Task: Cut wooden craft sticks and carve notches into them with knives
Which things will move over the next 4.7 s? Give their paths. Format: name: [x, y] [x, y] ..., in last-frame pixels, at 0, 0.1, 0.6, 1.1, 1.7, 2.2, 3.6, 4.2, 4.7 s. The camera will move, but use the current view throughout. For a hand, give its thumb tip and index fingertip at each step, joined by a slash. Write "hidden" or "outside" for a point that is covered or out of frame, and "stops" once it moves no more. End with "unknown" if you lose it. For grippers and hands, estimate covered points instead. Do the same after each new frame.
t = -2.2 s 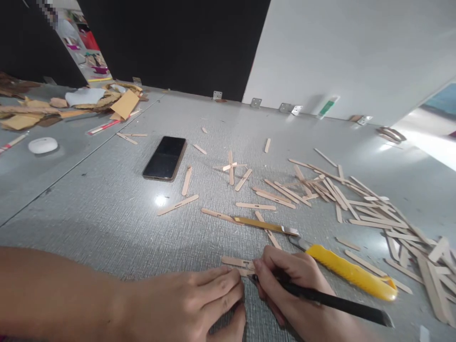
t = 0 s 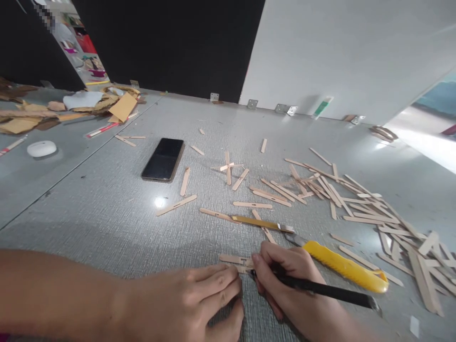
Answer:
black pen: [315, 288] [314, 287] [314, 287] [314, 287] [314, 287] [315, 287] [316, 286] [315, 282] [310, 277]
left hand: [227, 318]/[238, 304] [226, 320]/[238, 305] [226, 326]/[238, 304] [226, 325]/[238, 304] [224, 327]/[236, 305] [227, 323]/[238, 303] [228, 326]/[238, 305] [228, 325]/[237, 305] [227, 330]/[239, 306]
right hand: [247, 257]/[269, 291] [247, 258]/[269, 291] [248, 258]/[269, 292] [251, 255]/[280, 291] [249, 252]/[268, 290] [250, 254]/[277, 290] [249, 253]/[268, 287] [251, 252]/[272, 290] [247, 251]/[268, 283]

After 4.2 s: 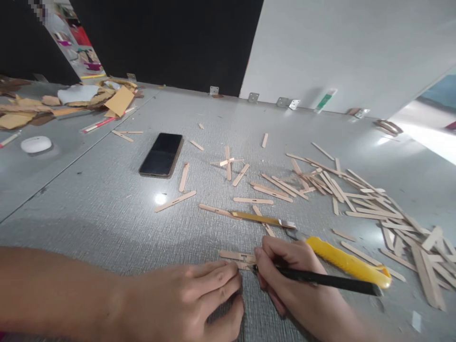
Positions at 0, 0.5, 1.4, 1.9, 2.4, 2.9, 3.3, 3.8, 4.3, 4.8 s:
left hand: [228, 321]/[237, 301] [226, 326]/[239, 302] [224, 330]/[238, 301] [226, 327]/[239, 301] [225, 326]/[238, 298] [226, 327]/[238, 298] [227, 328]/[239, 301] [227, 332]/[240, 301] [227, 329]/[238, 300] [225, 327]/[239, 299]
right hand: [252, 248]/[273, 286] [247, 248]/[269, 280] [248, 246]/[267, 282] [249, 247]/[276, 277] [249, 249]/[278, 275] [248, 248]/[271, 282] [251, 245]/[273, 278] [246, 248]/[265, 282] [247, 248]/[271, 283] [247, 248]/[271, 283]

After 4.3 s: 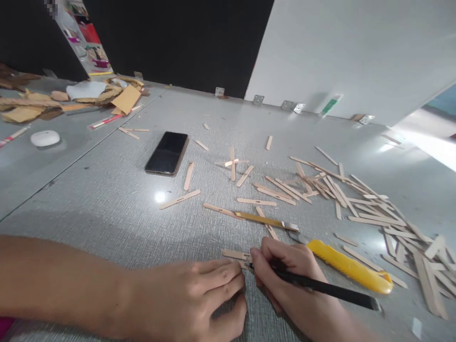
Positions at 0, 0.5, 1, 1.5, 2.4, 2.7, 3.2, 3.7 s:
black pen: [315, 285] [316, 286] [314, 279] [313, 281] [315, 279] [316, 279] [318, 280] [325, 280]
right hand: [251, 248]/[274, 284] [250, 249]/[274, 284] [253, 245]/[272, 282] [251, 248]/[281, 277] [253, 247]/[286, 276] [251, 247]/[280, 282] [253, 250]/[280, 284] [257, 247]/[275, 281]

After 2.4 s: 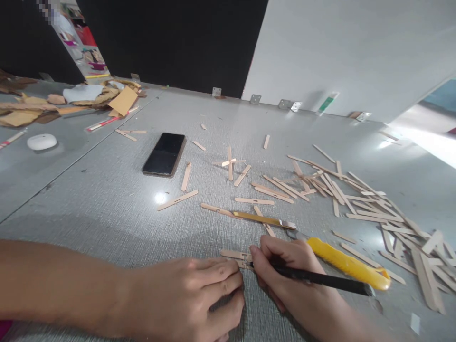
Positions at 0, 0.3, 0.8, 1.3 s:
black pen: [312, 276] [313, 276] [315, 277] [321, 278]
right hand: [251, 246]/[283, 274] [249, 246]/[277, 280] [251, 249]/[278, 282] [254, 246]/[273, 280]

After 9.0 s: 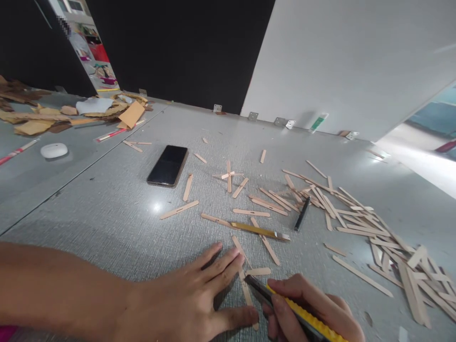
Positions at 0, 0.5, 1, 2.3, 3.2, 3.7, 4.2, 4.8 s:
large yellow utility knife: hidden hidden [301, 329] [303, 338] [302, 335] [292, 334] [303, 335] [312, 334]
left hand: outside/[260, 309] outside/[260, 308] outside/[276, 309] outside/[263, 304] outside/[263, 303] outside/[260, 301] outside/[266, 300] outside/[267, 301]

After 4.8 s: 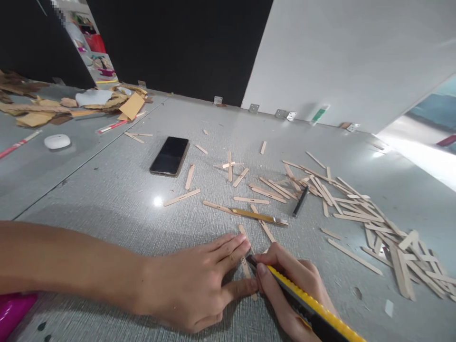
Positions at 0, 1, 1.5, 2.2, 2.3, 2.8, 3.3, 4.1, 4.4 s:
large yellow utility knife: [306, 302] [303, 305] [317, 307] [322, 304] [319, 302] [303, 307] [322, 306] [324, 307] [308, 314]
left hand: [225, 313]/[266, 277] [230, 311]/[264, 275] [228, 308]/[263, 273] [227, 306]/[264, 277] [228, 305]/[265, 276] [229, 307]/[266, 274] [229, 303]/[261, 275] stops
right hand: [259, 265]/[258, 274] [255, 264]/[256, 274] [260, 263]/[265, 276] [260, 259]/[262, 275] [259, 260]/[260, 273] [256, 263]/[253, 272] [261, 263]/[261, 271] [262, 265]/[263, 274] [261, 274]/[264, 287]

